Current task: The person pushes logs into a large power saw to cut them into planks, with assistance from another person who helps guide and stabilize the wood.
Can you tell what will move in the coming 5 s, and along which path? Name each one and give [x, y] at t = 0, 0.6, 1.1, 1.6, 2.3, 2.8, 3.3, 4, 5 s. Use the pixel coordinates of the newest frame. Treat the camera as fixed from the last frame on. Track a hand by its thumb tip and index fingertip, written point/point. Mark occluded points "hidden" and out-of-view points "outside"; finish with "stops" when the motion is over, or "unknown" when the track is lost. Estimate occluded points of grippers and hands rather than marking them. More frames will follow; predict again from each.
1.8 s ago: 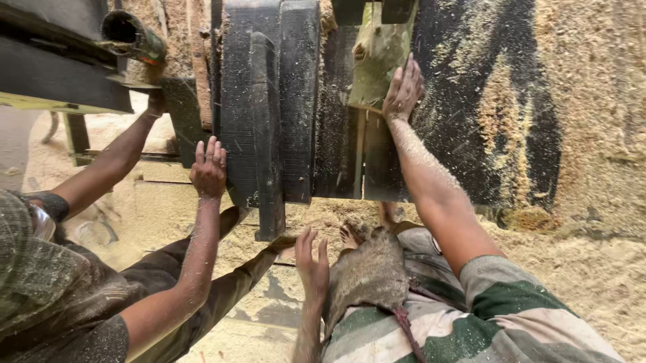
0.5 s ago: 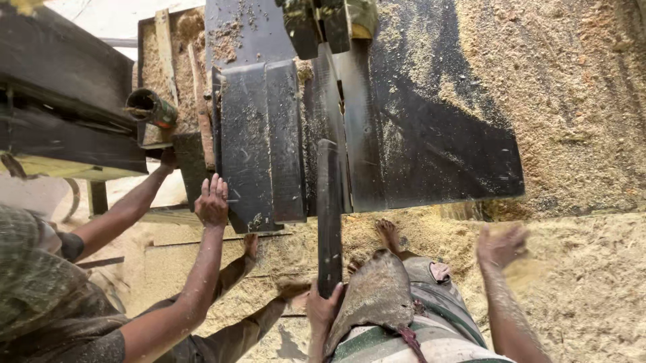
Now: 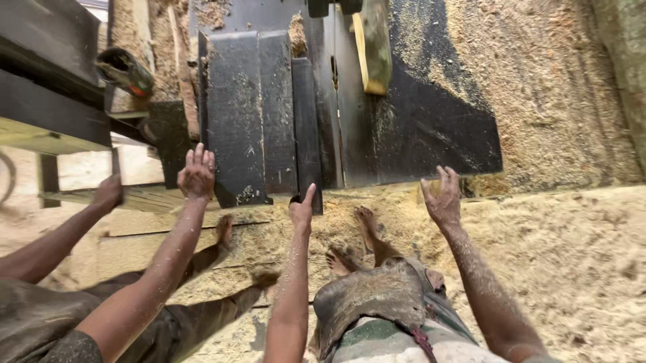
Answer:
mossy green wood slab: [373, 45] [410, 141] [392, 203] [379, 294] [372, 262] [382, 261] [363, 204] [316, 64] [270, 35]
long black spacer bar: [307, 136] [330, 131] stops
left hand: [313, 188]/[309, 196] [332, 185]/[297, 194] [362, 284]/[363, 274] outside outside/[341, 362] outside/[354, 356] [339, 309]/[335, 298] [307, 173]/[292, 156] [250, 36]/[238, 21]
right hand: [425, 182]/[444, 168] [422, 181]/[430, 181] [387, 263]/[394, 254] outside/[379, 359] [363, 353]/[364, 343] [374, 348]/[379, 326] [355, 286]/[367, 264] [303, 161]/[336, 158] [344, 125]/[356, 103]

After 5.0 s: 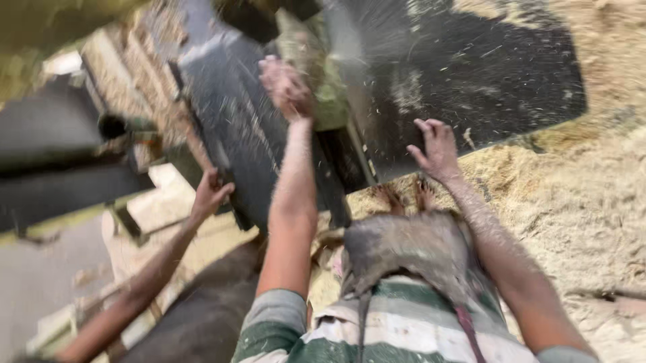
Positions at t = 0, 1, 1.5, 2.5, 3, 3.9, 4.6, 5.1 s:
mossy green wood slab: [311, 71] outside outside hidden hidden hidden hidden hidden
left hand: [289, 68]/[274, 55] [408, 229]/[408, 222] [421, 234]/[420, 228] [438, 273]/[426, 260] [447, 253]/[445, 242] unknown
right hand: [410, 145]/[421, 118] [557, 180]/[605, 175] outside outside outside outside outside outside

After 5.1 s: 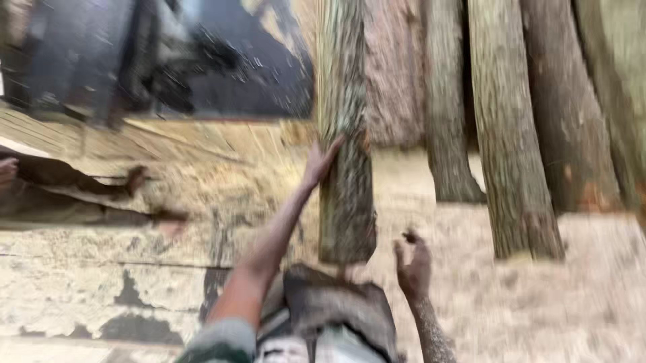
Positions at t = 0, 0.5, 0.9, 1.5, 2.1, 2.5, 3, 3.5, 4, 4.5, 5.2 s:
rough-barked log with orange knot: [343, 121] [294, 115] [223, 129] [177, 121] [209, 136] [204, 156] [208, 162] [193, 172] [193, 197] [177, 181] [187, 162]
left hand: [341, 138]/[334, 134] [318, 188]/[278, 173] [229, 198]/[243, 195] [186, 193]/[205, 199] [220, 217]/[236, 230] [210, 231]/[235, 230] [226, 240]/[248, 243] [203, 247]/[232, 253] [206, 284]/[233, 287] [196, 270]/[225, 280] [207, 258]/[229, 264]
right hand: [394, 246]/[406, 233] [325, 180]/[320, 183] [258, 180]/[270, 183] [242, 187]/[240, 204] [263, 212]/[260, 220] [249, 232]/[256, 239] [258, 236]/[260, 244] [237, 245]/[260, 250] [241, 277]/[260, 282] [233, 261]/[258, 271] [238, 249]/[262, 258]

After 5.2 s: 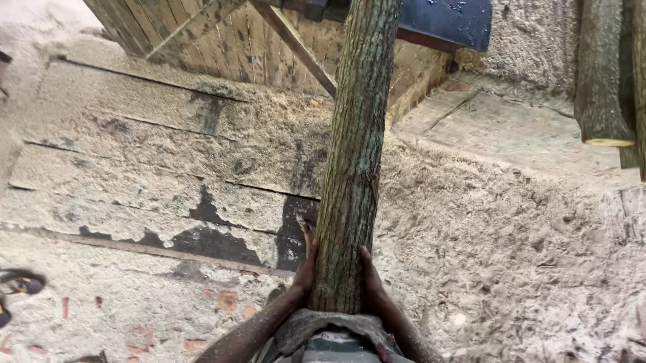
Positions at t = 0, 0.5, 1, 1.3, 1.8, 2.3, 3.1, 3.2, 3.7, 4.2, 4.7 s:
rough-barked log with orange knot: [355, 146] [350, 142] [348, 98] [349, 82] [351, 71] [354, 42] outside outside outside outside outside
left hand: [314, 242]/[314, 240] [308, 235]/[308, 227] [310, 202]/[317, 199] [312, 186]/[319, 180] [313, 163]/[306, 159] [316, 136]/[325, 140] [312, 80]/[327, 101] [317, 73]/[330, 100] [356, 36]/[322, 51] outside [308, 45]/[300, 43]
right hand: [365, 250]/[362, 250] [362, 244]/[360, 242] [366, 204]/[365, 202] [369, 189]/[361, 190] [368, 168]/[358, 170] [373, 140]/[357, 143] [377, 75]/[381, 73] [383, 59]/[387, 63] outside/[382, 8] outside outside

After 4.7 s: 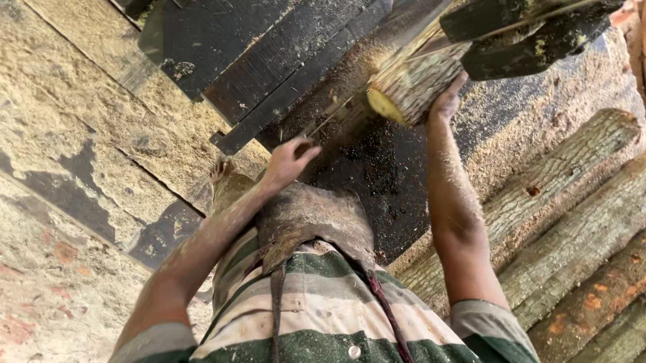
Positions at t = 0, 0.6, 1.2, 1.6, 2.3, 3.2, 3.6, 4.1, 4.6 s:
rough-barked log with orange knot: [419, 73] [533, 42] [533, 42] [533, 42] [533, 42] [240, 249] [165, 294] [174, 293] [161, 288]
left hand: [318, 150]/[312, 139] [275, 175]/[268, 165] [282, 186]/[275, 173] [283, 193]/[278, 186] [251, 204]/[258, 182] [161, 294]/[183, 271] outside/[97, 314] outside/[101, 313] outside/[88, 308]
right hand: [466, 71]/[436, 85] [498, 97]/[467, 109] [433, 194]/[416, 186] [410, 204]/[397, 196] [331, 250]/[323, 240] [216, 279]/[224, 266] [144, 329]/[161, 313] [149, 329]/[165, 314] [138, 327]/[155, 310]

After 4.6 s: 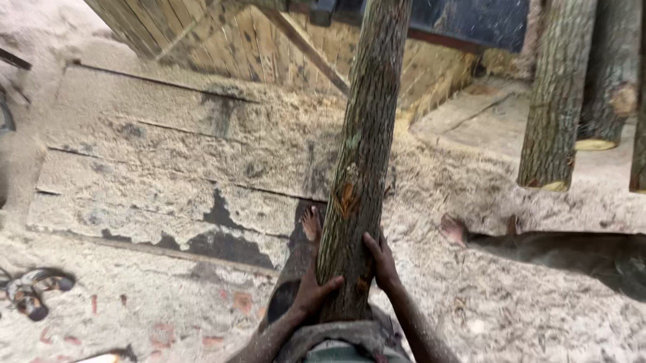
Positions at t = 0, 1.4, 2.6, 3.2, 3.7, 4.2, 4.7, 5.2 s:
rough-barked log with orange knot: [363, 151] outside outside outside outside outside outside [460, 47]
left hand: [341, 279]/[323, 243] [402, 104]/[369, 91] outside [387, 9]/[376, 12] [331, 100]/[321, 102] [332, 139]/[319, 136] [331, 163]/[318, 162] [368, 172]/[363, 174]
right hand: [368, 236]/[369, 226] [420, 73]/[419, 73] outside outside outside outside [415, 57]/[410, 52] [490, 96]/[474, 107]

